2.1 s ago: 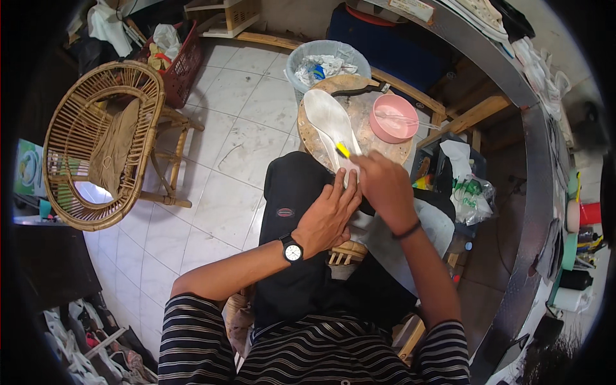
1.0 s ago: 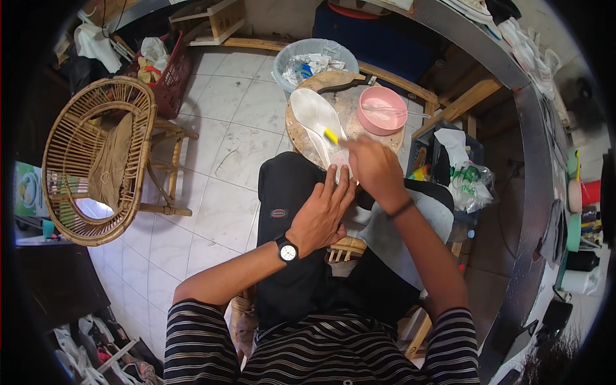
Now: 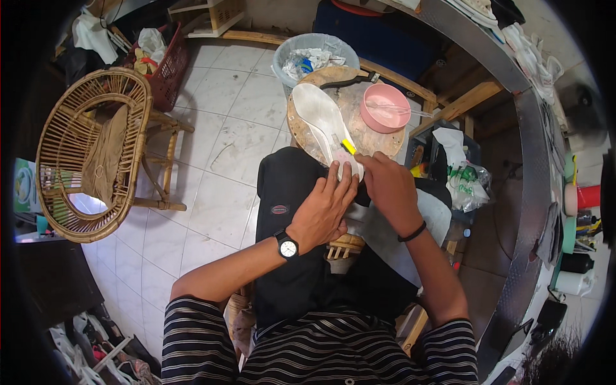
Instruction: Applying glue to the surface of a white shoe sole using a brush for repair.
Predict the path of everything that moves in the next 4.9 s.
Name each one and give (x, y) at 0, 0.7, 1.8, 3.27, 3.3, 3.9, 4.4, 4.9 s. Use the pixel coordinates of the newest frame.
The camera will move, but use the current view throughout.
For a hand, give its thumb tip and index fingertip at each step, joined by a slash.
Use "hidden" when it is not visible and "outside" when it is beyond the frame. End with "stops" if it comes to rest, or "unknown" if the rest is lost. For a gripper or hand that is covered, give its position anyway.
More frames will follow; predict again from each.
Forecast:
yellow glue brush: (350, 148) (355, 145) (390, 114) (345, 159) (344, 153) (334, 156) (324, 126) (340, 141)
right hand: (363, 159)/(353, 146) (363, 167)/(360, 150) (406, 117)/(400, 111) (355, 161)/(348, 154) (355, 160)/(348, 153) (344, 160)/(338, 156) (343, 136)/(335, 128) (356, 155)/(350, 144)

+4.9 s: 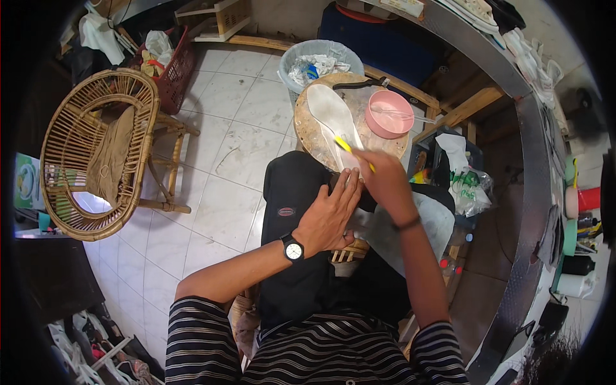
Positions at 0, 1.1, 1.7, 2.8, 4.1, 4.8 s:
yellow glue brush: (346, 146) (353, 132) (351, 151) (351, 143) (349, 121) (354, 130)
white shoe sole: (335, 125) (341, 126) (401, 139) (401, 139) (332, 123) (339, 126)
black curved-handle brush: (360, 85) (360, 85) (361, 78) (556, 200) stops
left hand: (350, 230)/(355, 183) (349, 233)/(357, 181) (351, 90)/(345, 81) (505, 223)/(504, 202) (353, 231)/(357, 180) (348, 234)/(352, 184)
right hand: (362, 160)/(355, 149) (369, 150)/(364, 141) (366, 176)/(356, 164) (362, 159)/(363, 148) (364, 144)/(358, 130) (362, 153)/(361, 147)

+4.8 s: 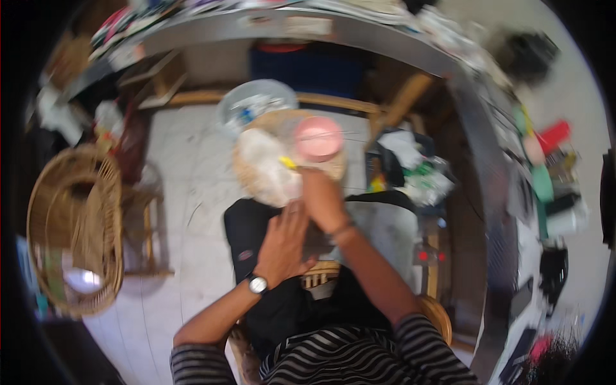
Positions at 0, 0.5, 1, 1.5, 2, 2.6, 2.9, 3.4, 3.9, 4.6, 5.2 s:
yellow glue brush: (290, 164) (282, 160) (280, 171) (294, 191) (330, 145) (318, 138) (312, 135) (304, 130) (295, 181) (290, 187) (282, 180)
white shoe sole: (270, 167) (272, 161) (269, 164) (279, 171) (282, 172) (272, 172) (268, 169) (279, 172) (273, 169) (268, 168) (268, 168)
left hand: (313, 259)/(302, 213) (295, 254)/(288, 209) (287, 249)/(283, 207) (299, 253)/(292, 205) (307, 253)/(301, 207) (291, 242)/(286, 203) (289, 240)/(284, 202) (294, 246)/(290, 206) (307, 253)/(303, 209) (316, 263)/(312, 215) (316, 262)/(312, 215)
right hand: (302, 182)/(302, 177) (290, 177)/(292, 177) (285, 188)/(287, 187) (306, 210)/(307, 207) (334, 147)/(343, 144) (297, 130)/(298, 132) (295, 125)/(295, 128) (303, 142)/(308, 134) (318, 199)/(308, 188) (315, 203)/(301, 191) (310, 202)/(300, 191)

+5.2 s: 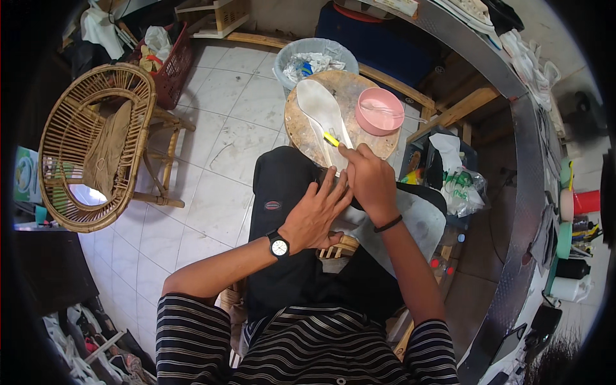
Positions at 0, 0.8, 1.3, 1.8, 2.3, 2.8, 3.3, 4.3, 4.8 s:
yellow glue brush: (333, 141) (332, 157) (346, 142) (347, 143) (353, 160) (344, 129) (344, 153) (335, 140) (346, 152)
right hand: (355, 171)/(347, 157) (350, 167)/(340, 157) (365, 163)/(356, 149) (365, 170)/(358, 156) (367, 184)/(360, 166) (363, 163)/(357, 147) (358, 175)/(350, 159) (354, 170)/(348, 154) (360, 167)/(351, 155)

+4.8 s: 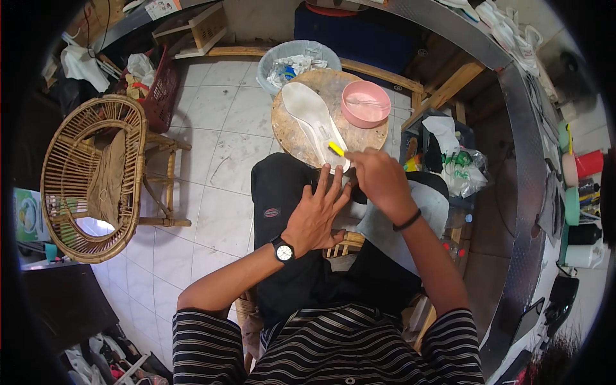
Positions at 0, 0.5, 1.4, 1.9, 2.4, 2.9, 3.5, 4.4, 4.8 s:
yellow glue brush: (338, 149) (317, 115) (362, 110) (369, 109) (370, 106) (325, 119) (320, 115) (315, 117) (316, 129)
white shoe sole: (316, 124) (311, 124) (319, 131) (295, 145) (320, 156) (327, 165) stops
left hand: (341, 230)/(346, 183) (341, 233)/(347, 184) (285, 132)/(327, 97) (286, 169)/(285, 121) (328, 168)/(295, 134) (315, 164)/(316, 142) stops
right hand: (354, 163)/(343, 152) (335, 132)/(325, 121) (380, 113)/(375, 110) (389, 108)/(382, 104) (384, 119)/(376, 109) (346, 140)/(336, 126) (341, 140)/(332, 128) (335, 139)/(324, 127) (334, 148)/(324, 136)

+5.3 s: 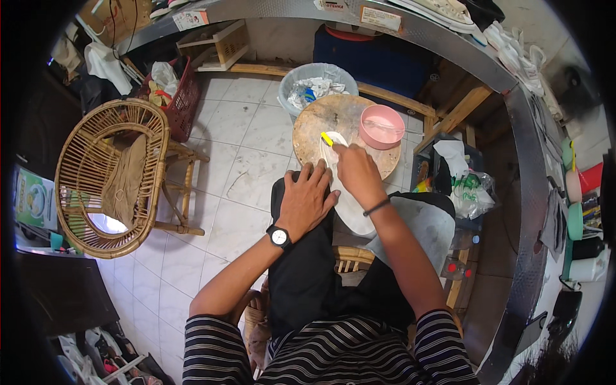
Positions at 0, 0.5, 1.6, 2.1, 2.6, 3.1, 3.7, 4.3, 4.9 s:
yellow glue brush: (329, 141) (333, 160) (331, 137) (336, 159) (331, 142) (335, 161) (341, 144) (340, 137) (336, 142)
right hand: (350, 163)/(340, 153) (349, 175)/(340, 163) (352, 163)/(343, 152) (347, 168)/(339, 157) (348, 157)/(340, 149) (347, 170)/(340, 161) (358, 160)/(351, 149) (359, 158)/(351, 146) (350, 159)/(349, 151)

